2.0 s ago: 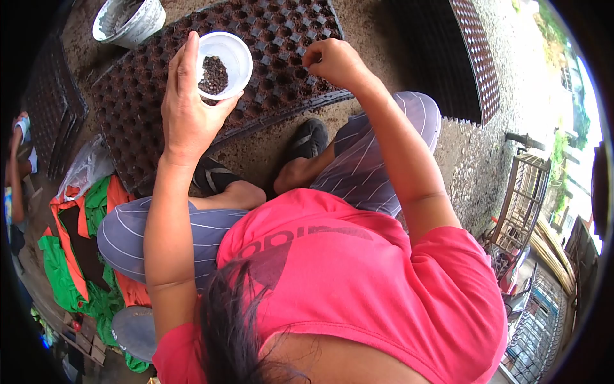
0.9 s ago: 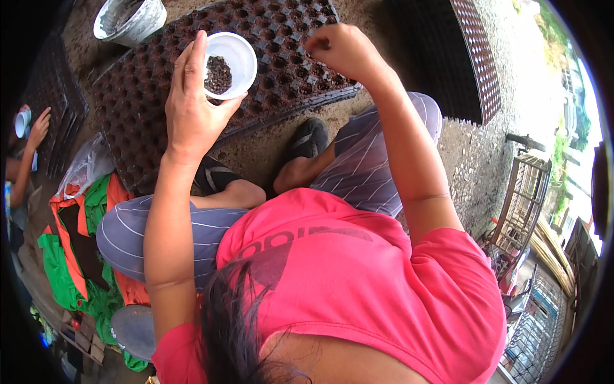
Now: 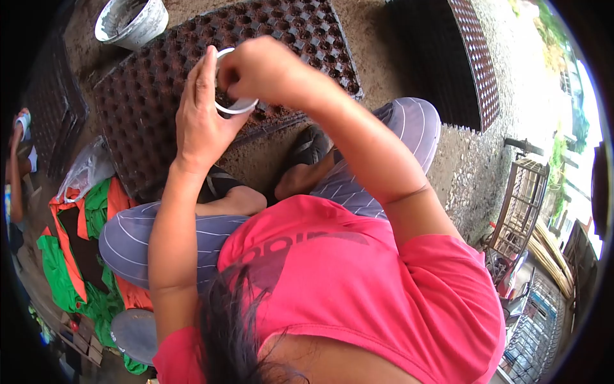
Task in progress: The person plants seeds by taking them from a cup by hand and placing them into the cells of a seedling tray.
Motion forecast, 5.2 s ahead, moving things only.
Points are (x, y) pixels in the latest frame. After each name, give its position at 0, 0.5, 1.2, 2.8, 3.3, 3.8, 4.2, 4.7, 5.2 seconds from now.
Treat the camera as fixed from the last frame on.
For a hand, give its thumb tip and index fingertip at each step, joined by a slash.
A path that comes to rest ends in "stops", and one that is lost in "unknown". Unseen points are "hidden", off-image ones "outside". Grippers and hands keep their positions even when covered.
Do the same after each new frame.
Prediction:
white plastic cup of seeds: (231, 82) (242, 81) (218, 78) hidden (216, 76) (214, 75) (213, 74) (220, 73) (203, 62)
left hand: (245, 101)/(212, 44) (255, 103)/(221, 42) (230, 99)/(192, 44) unknown
right hand: (237, 88)/(232, 86) (241, 89)/(236, 85) (307, 65)/(301, 60) (301, 49)/(294, 44) (295, 34)/(286, 31) (293, 30)/(284, 29) (288, 27)/(281, 27) (214, 91)/(212, 85) (289, 19)/(284, 14)

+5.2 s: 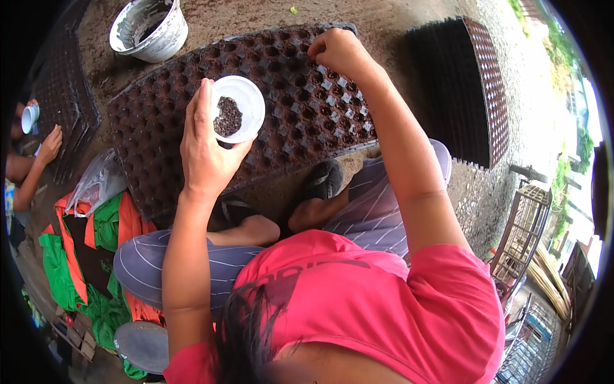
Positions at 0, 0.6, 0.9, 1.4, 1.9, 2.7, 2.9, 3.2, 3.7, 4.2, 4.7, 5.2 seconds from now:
white plastic cup of seeds: (234, 109) (240, 109) (245, 116) (228, 99) (229, 93) (227, 93) (221, 93) (219, 94) (218, 96) (230, 104) (209, 102) (211, 102)
left hand: (247, 129)/(206, 76) (252, 131)/(212, 76) (260, 137)/(222, 81) (242, 120)/(196, 68) (241, 115)/(201, 62) (241, 116)/(199, 63) (235, 115)/(192, 64) (233, 116)/(192, 66) (232, 118)/(189, 66) (249, 128)/(201, 72) (226, 121)/(177, 73) (226, 120)/(180, 72)
right hand: (318, 57)/(313, 51) (268, 95)/(264, 89) (236, 127)/(233, 118) (267, 65)/(263, 58) (309, 35)/(304, 30) (254, 65)/(250, 61) (303, 24)/(301, 20) (299, 25)/(296, 20) (297, 27)/(293, 23) (225, 120)/(219, 108) (288, 43)/(284, 36) (293, 44)/(290, 39)

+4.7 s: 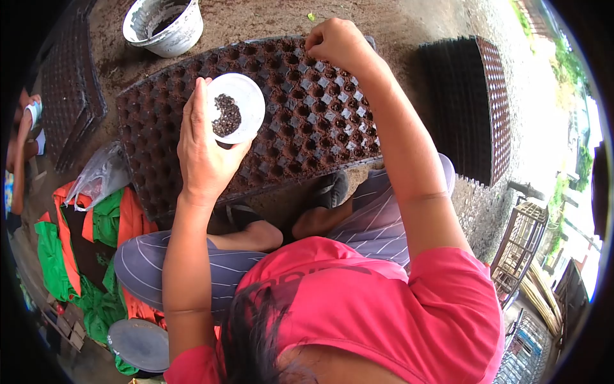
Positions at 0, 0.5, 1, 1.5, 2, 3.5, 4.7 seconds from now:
white plastic cup of seeds: (232, 108) (233, 108) (235, 110) (236, 111) (246, 114) (245, 129) (287, 158)
left hand: (246, 128)/(202, 75) (245, 128)/(205, 74) (248, 133)/(205, 76) (248, 133)/(205, 76) (257, 135)/(221, 80) (252, 146)/(217, 95) (292, 174)/(274, 122)
right hand: (310, 52)/(307, 45) (315, 54)/(311, 48) (321, 70)/(313, 65) (317, 68)/(312, 63) (316, 86)/(305, 76) (330, 106)/(321, 97) (271, 157)/(271, 148)

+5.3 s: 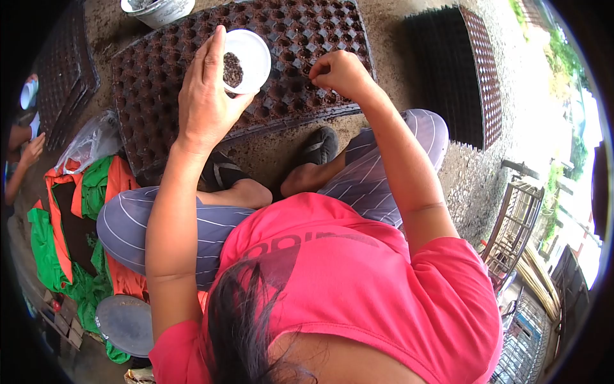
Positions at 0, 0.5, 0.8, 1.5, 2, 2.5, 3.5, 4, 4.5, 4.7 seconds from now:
white plastic cup of seeds: (240, 61) (240, 62) (240, 62) (254, 71) (229, 71) (223, 68) (236, 72) (234, 66) (236, 73) (233, 80)
left hand: (250, 85)/(222, 24) (248, 83)/(222, 24) (248, 85)/(221, 24) (260, 93)/(243, 32) (242, 92)/(210, 33) (236, 88)/(203, 32) (247, 91)/(219, 34) (246, 88)/(219, 29) (251, 103)/(219, 34) (251, 106)/(216, 40)
right hand: (319, 80)/(314, 75) (320, 86)/(315, 79) (322, 95)/(316, 89) (278, 78)/(276, 72) (289, 91)/(284, 85) (302, 86)/(297, 81) (249, 73)/(246, 67) (262, 62)/(257, 59) (229, 77)/(229, 72) (229, 80)/(229, 74)

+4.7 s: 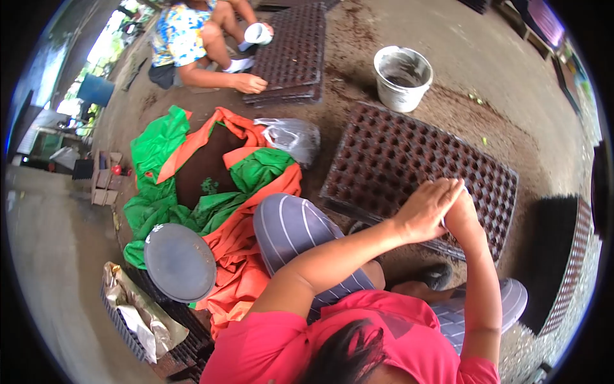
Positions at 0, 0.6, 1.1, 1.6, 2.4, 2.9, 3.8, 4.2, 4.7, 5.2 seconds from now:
white plastic cup of seeds: (451, 205) (442, 176) (442, 174) (447, 184) (442, 175) (445, 177) (449, 182) (446, 177) (444, 171) (443, 164)
left hand: (444, 225)/(462, 179) (438, 195)/(440, 148) (437, 190)/(443, 145) (440, 201)/(451, 157) (436, 190)/(444, 146) unknown
right hand: (439, 198)/(439, 194) (480, 190)/(482, 189) (474, 203)/(470, 197) (466, 185)/(463, 178) (477, 192)/(474, 186) (477, 175)/(475, 172) (452, 183)/(448, 178) (443, 183)/(442, 177) (478, 164)/(475, 159) (481, 151)/(478, 149)

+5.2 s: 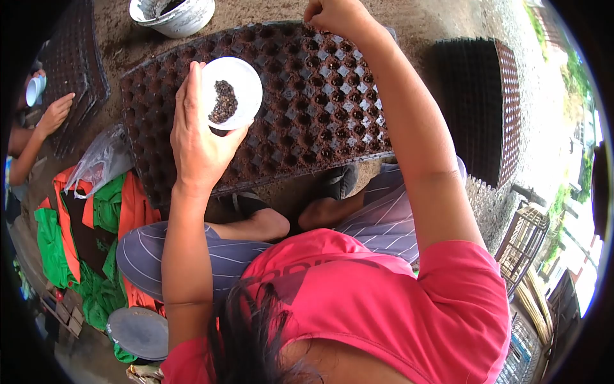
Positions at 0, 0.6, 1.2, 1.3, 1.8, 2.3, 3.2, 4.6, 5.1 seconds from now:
white plastic cup of seeds: (228, 93) (238, 100) (212, 96) (213, 96) (214, 95) (234, 102) (211, 99) (212, 105) (212, 104)
left hand: (242, 115)/(196, 58) (253, 122)/(204, 61) (231, 116)/(172, 65) (231, 116)/(172, 64) (231, 116)/(175, 63) (246, 122)/(199, 66) (230, 117)/(173, 68) (230, 122)/(175, 73) (230, 123)/(176, 73)
right hand: (314, 21)/(308, 20) (248, 98)/(241, 92) (285, 22)/(283, 19) (290, 18)/(289, 16) (292, 21)/(288, 19) (245, 106)/(240, 99) (292, 38)/(288, 31) (300, 62)/(293, 54) (297, 51)/(295, 46)

